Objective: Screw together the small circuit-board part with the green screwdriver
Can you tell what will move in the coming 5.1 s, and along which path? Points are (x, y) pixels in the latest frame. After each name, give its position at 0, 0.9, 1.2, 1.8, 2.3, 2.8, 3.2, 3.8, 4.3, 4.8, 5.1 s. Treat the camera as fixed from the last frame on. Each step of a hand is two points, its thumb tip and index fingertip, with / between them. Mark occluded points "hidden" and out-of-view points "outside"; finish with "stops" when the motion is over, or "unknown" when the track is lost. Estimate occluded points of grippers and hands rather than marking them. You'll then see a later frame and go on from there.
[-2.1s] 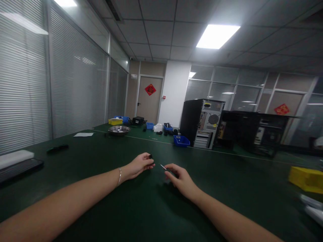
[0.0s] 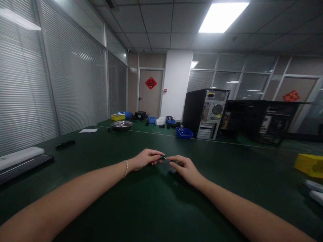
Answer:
green-handled screwdriver: (172, 162) (171, 163) (171, 161) (172, 161) (174, 160) (173, 165) (169, 178) (173, 161) stops
small black plastic housing: (162, 157) (162, 159) (162, 158) (162, 158) (160, 166) (160, 163) (159, 163) (161, 161) (163, 165) stops
tiny green circuit board: (164, 158) (163, 159) (163, 158) hidden hidden (161, 185) (161, 185) (165, 163) stops
left hand: (161, 157)/(166, 156) (161, 159)/(166, 157) (161, 159)/(165, 157) (161, 155)/(162, 156) (165, 162)/(164, 165) (164, 162)/(165, 164) (162, 156)/(166, 159) (162, 160)/(163, 158) (164, 164)/(164, 160) stops
right hand: (171, 164)/(167, 160) (171, 165)/(166, 161) (171, 165)/(166, 161) (170, 163)/(166, 160) (173, 160)/(169, 156) (168, 172)/(168, 169) (166, 189)/(161, 184) (167, 165)/(167, 165) stops

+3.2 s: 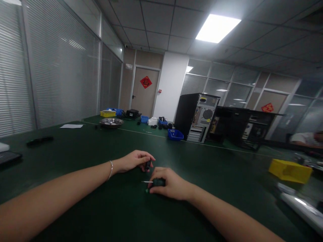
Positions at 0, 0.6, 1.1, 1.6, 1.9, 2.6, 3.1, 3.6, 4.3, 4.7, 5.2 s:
green-handled screwdriver: (157, 182) (162, 163) (161, 163) (162, 164) (162, 163) (161, 163) (162, 162) (161, 166) stops
small black plastic housing: (148, 165) (150, 163) (152, 167) (152, 166) (153, 165) (153, 164) (138, 141) (102, 135) (110, 136) hidden hidden
tiny green circuit board: (147, 190) (153, 166) (153, 167) (153, 166) (154, 165) hidden hidden hidden hidden hidden hidden
left hand: (151, 158)/(155, 161) (151, 162)/(152, 160) (152, 166)/(153, 162) (152, 167)/(152, 162) (152, 166)/(152, 161) (153, 168)/(156, 163) (137, 141)/(139, 139) (103, 134)/(105, 131) (110, 134)/(109, 132) (113, 136)/(110, 132) (113, 136)/(111, 132)
right hand: (153, 193)/(148, 188) (156, 167)/(156, 168) (155, 167)/(155, 167) (155, 166)/(155, 167) (155, 166)/(155, 167) (155, 168)/(156, 167) (155, 166)/(155, 167) (155, 168)/(154, 169) stops

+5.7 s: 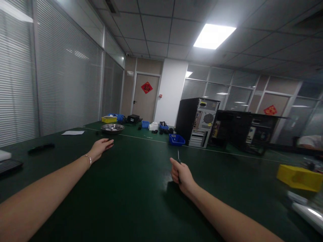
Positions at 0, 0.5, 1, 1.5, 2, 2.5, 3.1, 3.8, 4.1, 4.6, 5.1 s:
green-handled screwdriver: (179, 161) (168, 167) (171, 167) (166, 171) (165, 171) (164, 171) (162, 171) (161, 172) (161, 173) (163, 170) (162, 170)
small black plastic housing: hidden (111, 144) (112, 143) (151, 165) (155, 173) (152, 166) (152, 164) (151, 166) (152, 167) (150, 164) (147, 160)
tiny green circuit board: hidden hidden hidden (152, 166) (156, 173) (152, 166) (152, 165) (152, 166) (152, 168) (151, 164) hidden
left hand: (113, 143)/(111, 140) (113, 142)/(112, 139) (113, 141)/(113, 139) (151, 168)/(150, 163) (155, 175)/(160, 170) (150, 165)/(153, 162) (151, 164)/(152, 161) (151, 163)/(153, 163) (151, 164)/(153, 164) (151, 161)/(150, 159) (148, 158)/(150, 156)
right hand: (171, 160)/(176, 171) (161, 167)/(168, 177) (162, 167)/(170, 178) (159, 172)/(163, 179) (158, 173)/(160, 178) unknown

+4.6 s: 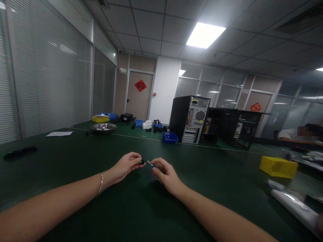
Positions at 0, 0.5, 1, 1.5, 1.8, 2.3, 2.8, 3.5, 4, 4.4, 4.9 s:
green-handled screwdriver: (154, 167) (154, 167) (154, 167) (157, 170) (156, 169) (150, 173) stops
small black plastic housing: (142, 162) (139, 158) (143, 162) (146, 167) (147, 168) (142, 171) (146, 170) stops
left hand: (143, 159)/(142, 157) (140, 156)/(142, 154) (143, 159)/(147, 156) (146, 165)/(151, 163) (146, 169)/(151, 164) (146, 173)/(146, 165) (145, 178)/(148, 164) (145, 173)/(148, 164) (144, 177)/(147, 165) (145, 179)/(146, 166) (147, 178)/(146, 166)
right hand: (153, 168)/(151, 165) (152, 170)/(150, 166) (153, 168)/(151, 163) (150, 172)/(149, 167) (151, 172)/(149, 167) (144, 182)/(144, 172) (147, 178)/(147, 170) stops

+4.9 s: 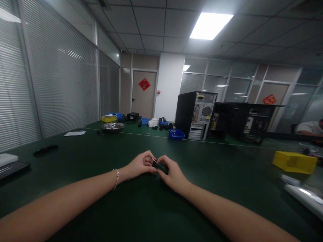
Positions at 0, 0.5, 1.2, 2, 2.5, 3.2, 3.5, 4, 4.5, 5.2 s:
green-handled screwdriver: (161, 167) (161, 166) (160, 166) (167, 158) (165, 159) (162, 164) (162, 164) (162, 164) (161, 167) (161, 168)
small black plastic housing: (155, 164) (155, 163) (134, 140) (94, 138) (132, 142) (153, 160) stops
left hand: (156, 171)/(155, 160) (157, 171)/(156, 160) (134, 139)/(135, 136) (95, 138)/(97, 135) (132, 144)/(134, 142) (152, 160)/(156, 159) (152, 164)/(156, 158) (152, 161)/(156, 158) (152, 164)/(156, 160) (152, 163)/(156, 161)
right hand: (158, 171)/(157, 165) (158, 170)/(157, 164) (157, 169)/(154, 161) (164, 159)/(163, 160) (162, 163)/(161, 163) (161, 167)/(155, 160) (161, 167)/(155, 160) (161, 166)/(156, 164) (160, 168)/(156, 167) (160, 170)/(156, 169)

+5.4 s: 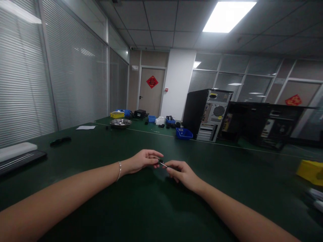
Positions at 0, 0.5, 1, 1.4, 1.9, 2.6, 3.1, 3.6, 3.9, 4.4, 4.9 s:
green-handled screwdriver: (168, 167) (170, 166) (172, 162) (170, 163) (169, 164) (169, 165) (169, 163) (171, 164) (170, 164) (171, 167) (168, 174)
small black plastic housing: (160, 161) (156, 158) (160, 155) (161, 156) (161, 159) (160, 160) (159, 159) (155, 172) (155, 176) (154, 174) (155, 162)
tiny green circuit board: hidden hidden (160, 155) (161, 157) hidden hidden hidden (155, 175) (161, 180) (161, 180) hidden
left hand: (160, 162)/(164, 158) (157, 155)/(156, 153) (159, 159)/(162, 154) (160, 160)/(164, 154) (160, 159)/(164, 156) (158, 158)/(163, 158) (158, 156)/(161, 156) (161, 168)/(159, 173) (161, 174)/(163, 174) (151, 187)/(158, 172) (153, 170)/(159, 160)
right hand: (167, 169)/(162, 168) (168, 166)/(164, 165) (170, 165)/(168, 159) (170, 166)/(166, 160) (169, 167)/(165, 162) (169, 169)/(164, 164) (169, 167)/(165, 162) (171, 166)/(167, 161) (170, 166)/(167, 161) (167, 172)/(167, 169) (161, 184)/(166, 175)

